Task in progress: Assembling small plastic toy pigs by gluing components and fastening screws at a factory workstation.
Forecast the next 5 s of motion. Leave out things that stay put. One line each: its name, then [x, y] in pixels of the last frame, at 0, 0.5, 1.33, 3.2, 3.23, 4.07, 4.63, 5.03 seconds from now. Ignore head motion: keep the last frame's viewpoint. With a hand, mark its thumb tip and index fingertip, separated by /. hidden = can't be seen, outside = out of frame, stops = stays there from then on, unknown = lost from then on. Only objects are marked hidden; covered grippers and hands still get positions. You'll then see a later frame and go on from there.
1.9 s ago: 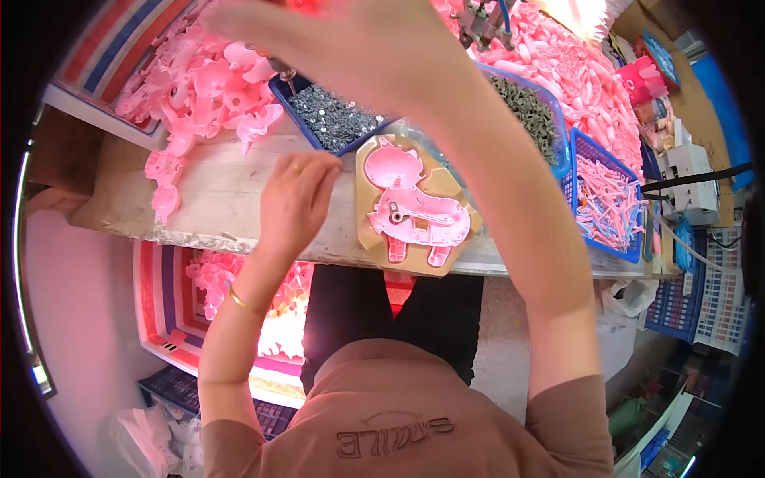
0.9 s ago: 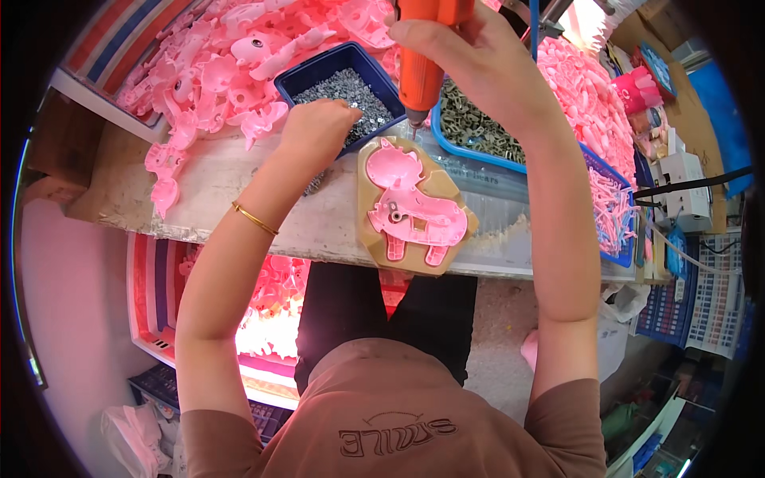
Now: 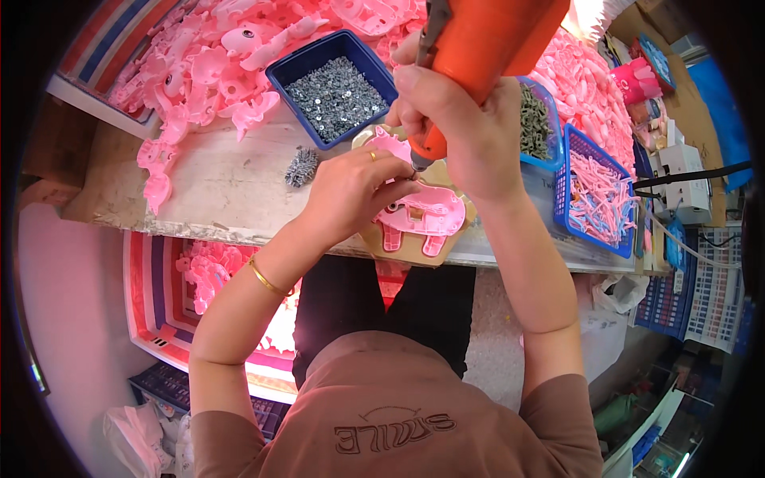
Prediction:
orange electric screwdriver: [476, 54] [480, 61] [531, 112] outside stops
black pneumatic screwdriver with blue hose: [476, 8] [476, 8] [476, 8] [497, 87] [500, 87] [582, 47] [463, 6] [463, 6]
pink toy body shell: [418, 206] [418, 206] [418, 206] [418, 206] [418, 206] [418, 206] [436, 206] [301, 213]
left hand: [409, 188]/[405, 178] [415, 192]/[413, 184] [422, 233]/[424, 215] [403, 244]/[405, 212] [405, 243]/[407, 211] [409, 256]/[415, 234] [404, 218]/[406, 212] [230, 253]/[261, 218]
right hand: [400, 71]/[392, 61] [408, 89]/[406, 68] [468, 140]/[464, 132] outside outside unknown

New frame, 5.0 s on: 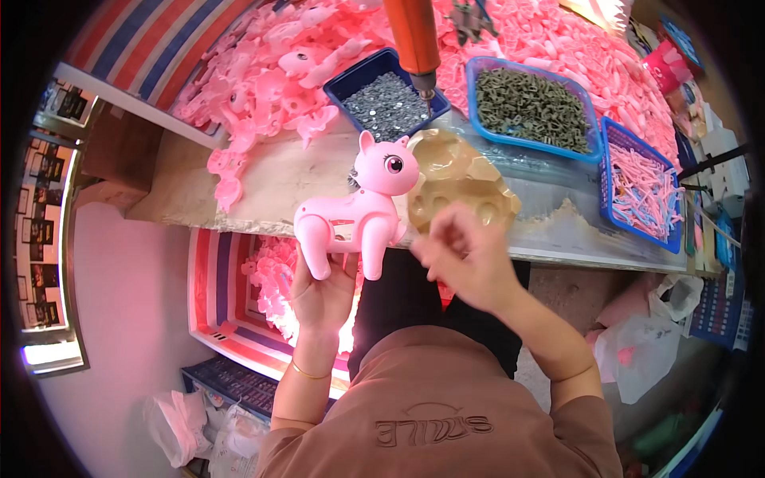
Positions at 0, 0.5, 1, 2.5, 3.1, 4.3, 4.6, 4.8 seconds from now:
pink toy body shell: [359, 206] [339, 221] [266, 281] hidden hidden hidden hidden hidden
pink toy body shell: hidden hidden hidden hidden hidden [259, 113] [274, 150] [334, 182]
pink toy leg piece: hidden hidden hidden [522, 178] [480, 224] [480, 238] stops
pink toy leg piece: hidden hidden hidden hidden [561, 51] [446, 222] [442, 231] [442, 231]
left hand: [295, 243]/[324, 214] [292, 264]/[307, 232] [241, 296]/[248, 273] [501, 201]/[508, 175] [466, 265]/[480, 241] [248, 107]/[250, 104] [229, 155]/[244, 142] [303, 175]/[329, 159]
right hand: [419, 245]/[437, 238] [375, 280]/[398, 274] [396, 294]/[414, 286] [542, 180]/[517, 157] [567, 51]/[561, 39] [448, 202]/[461, 199] [419, 204]/[422, 191] [415, 231]/[414, 213]

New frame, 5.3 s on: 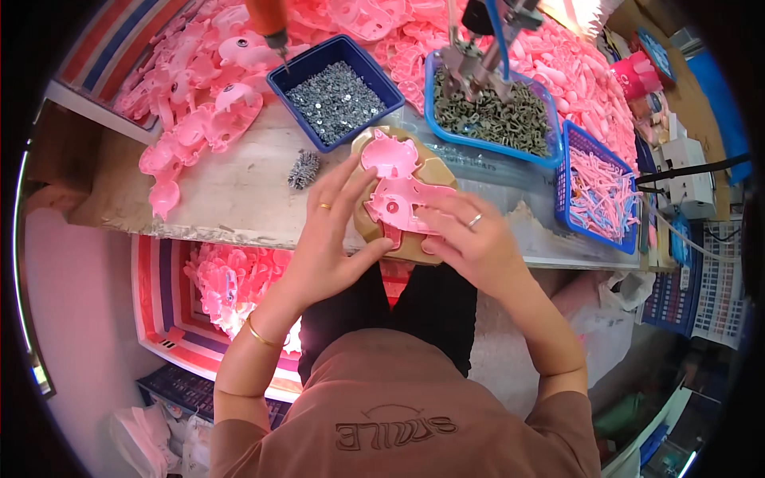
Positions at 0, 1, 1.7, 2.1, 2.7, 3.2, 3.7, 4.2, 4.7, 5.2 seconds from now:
pink toy body shell: [404, 195] [421, 200] [410, 189] stops
small olive plastic connector: hidden hidden [477, 116] [464, 136] [429, 187] [444, 205] [437, 210] [431, 230] [391, 203] [391, 204]
thin pink plastic rod: hidden hidden hidden hidden [579, 154] [485, 205] [452, 207] [441, 230] [411, 209] [408, 211]
left hand: [383, 238]/[369, 166] [423, 246]/[425, 186] [421, 246]/[423, 190] [448, 209]/[461, 173] [417, 190]/[425, 183] [425, 191]/[424, 194] [426, 194]/[427, 200] [423, 211]/[422, 218] [368, 196]/[368, 183] [387, 214]/[384, 200]
right hand: [432, 245]/[425, 212] [443, 235]/[446, 196] [467, 123]/[476, 122] [454, 194]/[455, 197] [574, 157]/[578, 157] [485, 206]/[494, 195] [460, 214]/[469, 210] [439, 240]/[437, 223] [403, 213]/[402, 200] [425, 218]/[425, 200]

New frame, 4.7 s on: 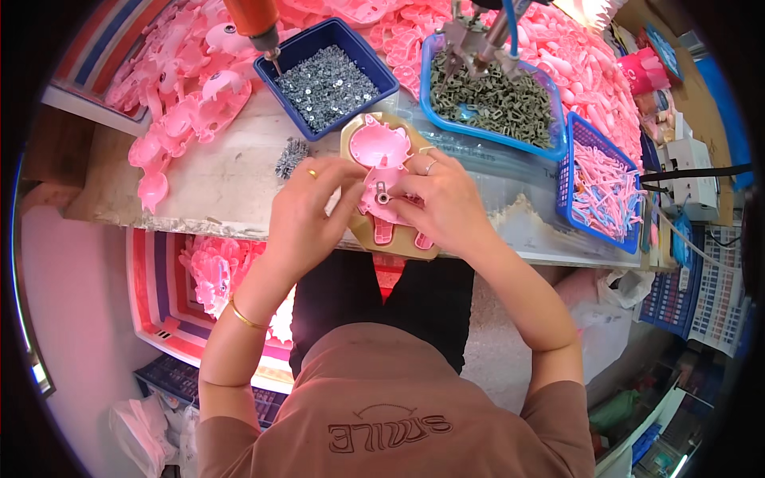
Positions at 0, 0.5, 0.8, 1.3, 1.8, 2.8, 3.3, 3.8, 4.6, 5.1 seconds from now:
orange electric screwdriver: [253, 19] [253, 19] [253, 19] [253, 19] [316, 2] outside [494, 31] [517, 71] [518, 100] [462, 52]
black pneumatic screwdriver with blue hose: [488, 30] [488, 30] [488, 30] [488, 30] [488, 30] [488, 30] [488, 30] [488, 30] [488, 30] [495, 12]
left hand: [359, 186]/[358, 172] [379, 204]/[377, 189] [384, 201]/[377, 189] [384, 197]/[373, 186] [324, 112]/[326, 108] [347, 117]/[339, 108] [414, 187]/[405, 172] [421, 207]/[412, 182] [419, 218]/[411, 204] [402, 228]/[406, 199]
right hand: [396, 203]/[396, 190] [420, 209]/[419, 190] [425, 211]/[431, 197] [408, 198]/[412, 173] outside [386, 48]/[381, 17] [405, 62]/[389, 37] [434, 117]/[428, 87] [440, 139]/[450, 120] [471, 71]/[447, 45]

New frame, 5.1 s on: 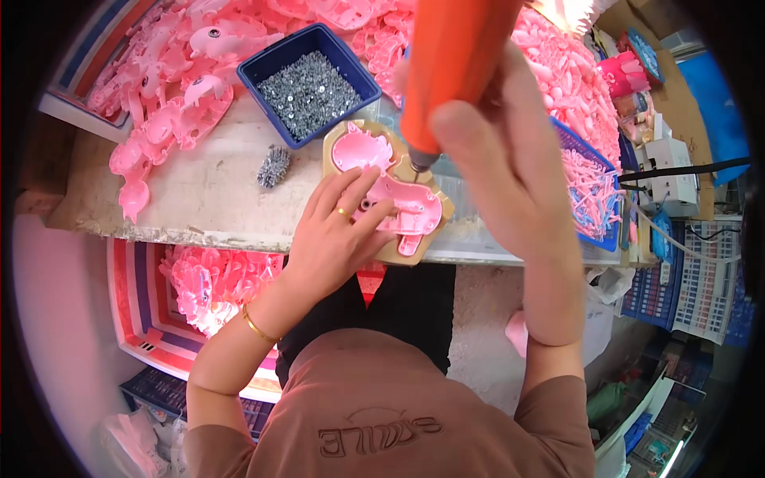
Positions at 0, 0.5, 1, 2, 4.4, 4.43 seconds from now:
orange electric screwdriver: [454, 60] [349, 33] stops
black pneumatic screwdriver with blue hose: [478, 20] [494, 1] [483, 74] [522, 6] stops
pink toy body shell: [392, 194] [392, 194] [392, 194] [243, 283] hidden hidden
left hand: [387, 234]/[390, 205] [391, 234]/[392, 204] [391, 235]/[392, 207] [226, 317]/[221, 292] [387, 288]/[405, 272] [385, 298]/[403, 284]

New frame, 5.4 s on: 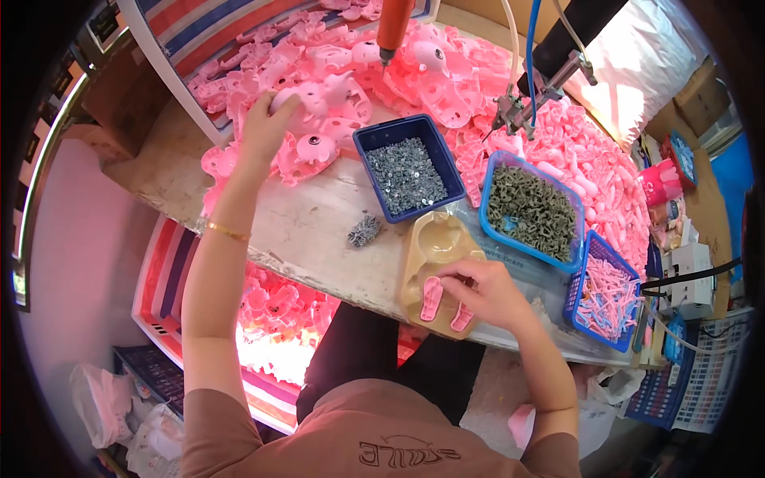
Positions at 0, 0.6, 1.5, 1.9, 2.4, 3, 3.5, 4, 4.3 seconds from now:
pink toy body shell: [313, 100] [404, 279] [456, 278] stops
left hand: [296, 96]/[288, 95] [363, 271]/[389, 261] [439, 309]/[454, 265] [447, 311]/[460, 271] [446, 312]/[462, 270] [442, 306]/[459, 266] stops
right hand: [444, 284]/[440, 276] [395, 335]/[404, 282] [471, 316]/[483, 277] [470, 317]/[476, 281] [469, 317]/[480, 284] [465, 316]/[479, 283] [469, 315]/[481, 287] [481, 293]/[485, 274] [493, 213]/[496, 203]

